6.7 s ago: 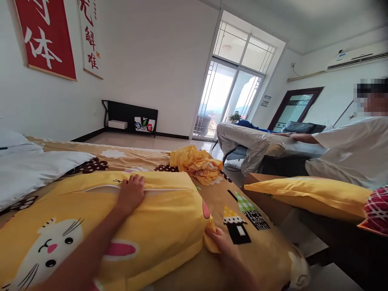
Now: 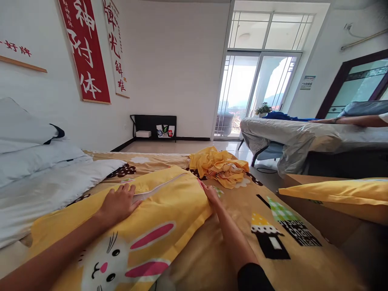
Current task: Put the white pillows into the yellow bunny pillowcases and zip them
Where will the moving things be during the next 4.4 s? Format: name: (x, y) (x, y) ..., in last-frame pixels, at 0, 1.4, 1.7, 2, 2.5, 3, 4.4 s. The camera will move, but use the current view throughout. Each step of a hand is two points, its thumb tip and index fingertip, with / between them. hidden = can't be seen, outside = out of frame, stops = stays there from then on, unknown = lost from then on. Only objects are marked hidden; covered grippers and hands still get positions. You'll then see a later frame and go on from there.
pillow in yellow bunny pillowcase: (133, 222) (175, 219) (167, 222) (165, 220) (165, 216) (168, 215) (171, 212)
left hand: (139, 195)/(133, 187) (127, 189)/(128, 191) (127, 199)/(127, 201) (138, 199)/(143, 190) (137, 200)/(135, 200) (148, 191)/(143, 201) (148, 187)/(148, 186)

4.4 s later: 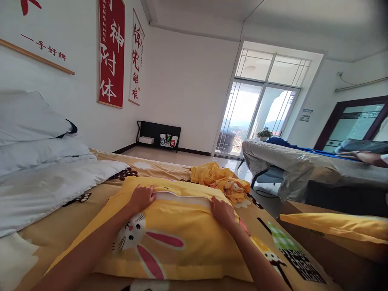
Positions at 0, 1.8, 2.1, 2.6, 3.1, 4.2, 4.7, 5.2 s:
pillow in yellow bunny pillowcase: (173, 222) (182, 219) (173, 227) (176, 222) (172, 222) (167, 222) stops
left hand: (154, 193)/(153, 192) (154, 169)/(145, 180) (156, 192)/(154, 199) (139, 203)/(140, 197) (141, 200)/(138, 200) (132, 204)/(136, 203) (132, 206)/(138, 198) (133, 207)/(136, 203)
right hand: (215, 203)/(214, 202) (228, 192)/(230, 196) (217, 210)/(214, 213) (235, 216)/(233, 206) (236, 240)/(232, 231) (157, 206)/(149, 201) (145, 216)/(137, 209) (219, 218)/(215, 207)

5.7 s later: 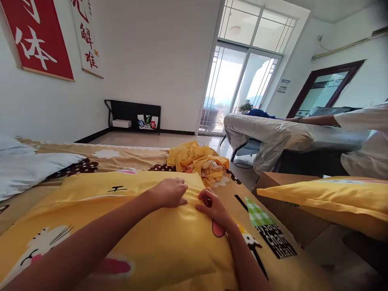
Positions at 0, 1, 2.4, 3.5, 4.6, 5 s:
pillow in yellow bunny pillowcase: (127, 226) (133, 223) (137, 221) (142, 218) stops
left hand: (187, 204)/(183, 198) (200, 224)/(202, 220) (199, 204)/(200, 207) (196, 203)/(202, 205) (196, 196)/(194, 203) (197, 205)/(191, 210)
right hand: (193, 206)/(199, 201) (209, 204)/(213, 213) (205, 205)/(206, 211) (206, 206)/(202, 204) (201, 206)/(196, 198) (202, 206)/(198, 209)

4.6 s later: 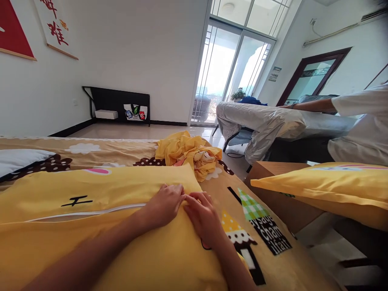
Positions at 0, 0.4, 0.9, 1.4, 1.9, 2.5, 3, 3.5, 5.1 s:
pillow in yellow bunny pillowcase: (112, 228) (113, 229) (110, 232) (79, 258) (88, 250) (94, 254) (102, 245) (98, 241) (93, 243)
left hand: (184, 194)/(182, 201) (185, 204)/(178, 210) (174, 202)/(171, 207) (145, 200)/(144, 205) (123, 206)/(120, 212) (93, 207)/(91, 217) (67, 209)/(67, 217) (11, 219)/(15, 228) (1, 219)/(22, 210)
right hand: (189, 206)/(184, 197) (191, 206)/(186, 210) (192, 206)/(187, 212) (177, 208)/(164, 204) (150, 196)/(150, 204) (140, 208)/(139, 209) (93, 254)/(93, 225) (94, 252)/(94, 227) (176, 203)/(176, 180)

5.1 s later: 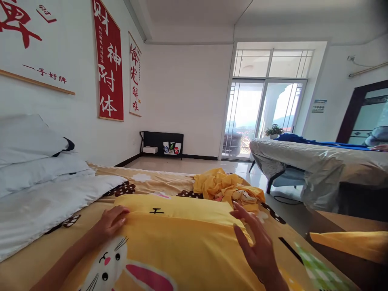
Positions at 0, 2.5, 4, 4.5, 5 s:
pillow in yellow bunny pillowcase: (170, 247) (164, 241) (160, 243) (169, 255) (169, 259)
left hand: (126, 215)/(129, 213) (140, 179)/(139, 173) (76, 236)/(71, 260) unknown
right hand: (227, 230)/(225, 211) (214, 191)/(219, 190) (265, 276)/(265, 283) outside (174, 276)/(174, 245)

